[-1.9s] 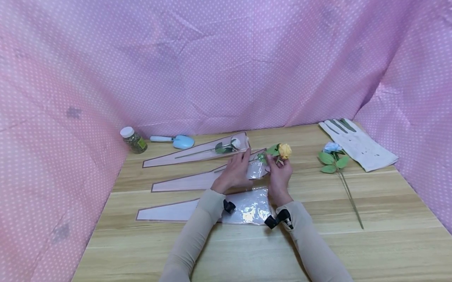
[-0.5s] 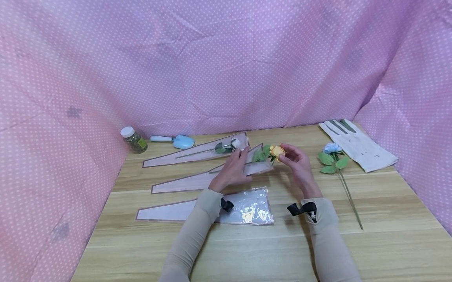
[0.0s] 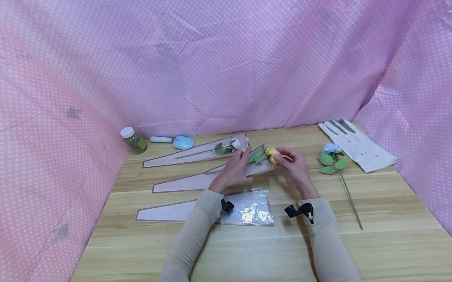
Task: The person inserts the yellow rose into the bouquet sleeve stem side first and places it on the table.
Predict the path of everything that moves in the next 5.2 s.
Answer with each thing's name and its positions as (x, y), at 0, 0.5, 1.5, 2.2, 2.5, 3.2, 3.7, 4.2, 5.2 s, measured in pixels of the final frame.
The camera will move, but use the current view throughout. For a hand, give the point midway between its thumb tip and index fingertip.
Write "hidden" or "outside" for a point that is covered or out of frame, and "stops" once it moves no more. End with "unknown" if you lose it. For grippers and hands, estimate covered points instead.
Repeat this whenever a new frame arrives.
yellow rose: (261, 157) (260, 157) (258, 158) (255, 159) (253, 160) (251, 161) (248, 163) (246, 165) (235, 166)
clear pink-edged bouquet sleeve: (206, 180) (206, 180) (206, 179) (206, 178) (205, 177) (205, 176) (204, 176) (203, 176) (197, 176)
left hand: (251, 164) (251, 164) (251, 165) (251, 165) (251, 164) (250, 164) (249, 163) (248, 163) (236, 164)
right hand: (275, 153) (275, 154) (273, 157) (271, 159) (269, 159) (266, 163) (264, 161) (262, 158) (252, 167)

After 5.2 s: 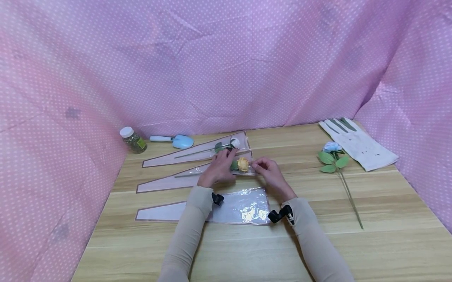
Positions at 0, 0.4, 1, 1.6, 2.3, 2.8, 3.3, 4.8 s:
clear pink-edged bouquet sleeve: (220, 210) (220, 210) (220, 210) (220, 210) (220, 210) (220, 210) (220, 210) (196, 216)
left hand: (236, 164) (236, 164) (237, 166) (233, 161) (227, 180) (232, 198) (238, 209) unknown
right hand: (251, 166) (252, 167) (252, 169) (259, 168) (269, 185) (266, 206) (265, 208) (255, 184)

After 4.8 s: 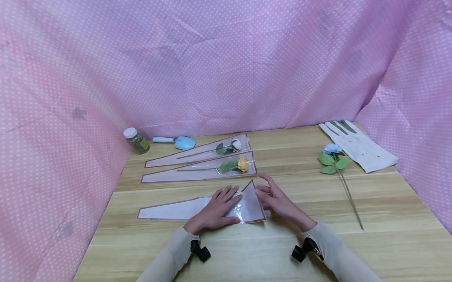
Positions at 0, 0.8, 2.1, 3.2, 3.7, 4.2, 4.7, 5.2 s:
clear pink-edged bouquet sleeve: (200, 206) (201, 206) (203, 207) (206, 210) (206, 215) (203, 218) (203, 217) (203, 213)
right hand: (256, 184) (263, 177) (252, 179) (253, 184) (254, 185) (257, 185) stops

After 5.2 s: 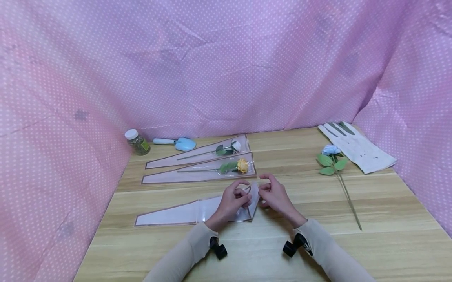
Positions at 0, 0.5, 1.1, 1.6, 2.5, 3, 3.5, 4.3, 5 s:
right hand: (259, 186) (260, 186) (263, 184) (262, 182) (262, 187) (264, 188) (280, 179) (332, 175) (352, 187)

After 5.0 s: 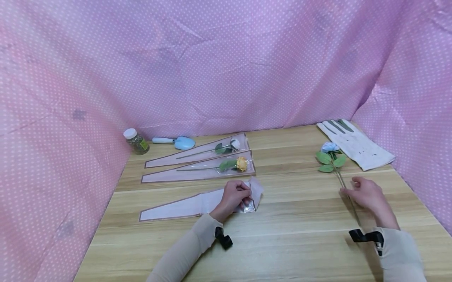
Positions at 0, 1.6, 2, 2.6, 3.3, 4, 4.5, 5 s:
blue rose: (335, 166) hidden (348, 154) (345, 152) (326, 149) (308, 149) (303, 152) (297, 157)

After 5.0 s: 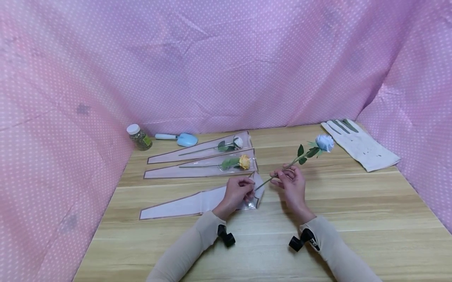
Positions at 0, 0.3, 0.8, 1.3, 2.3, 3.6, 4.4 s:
blue rose: (302, 157) (300, 160) (298, 162) (292, 164) (288, 167) (283, 168) (274, 173)
left hand: (253, 187) (255, 185) (257, 183) (258, 182) (260, 180) stops

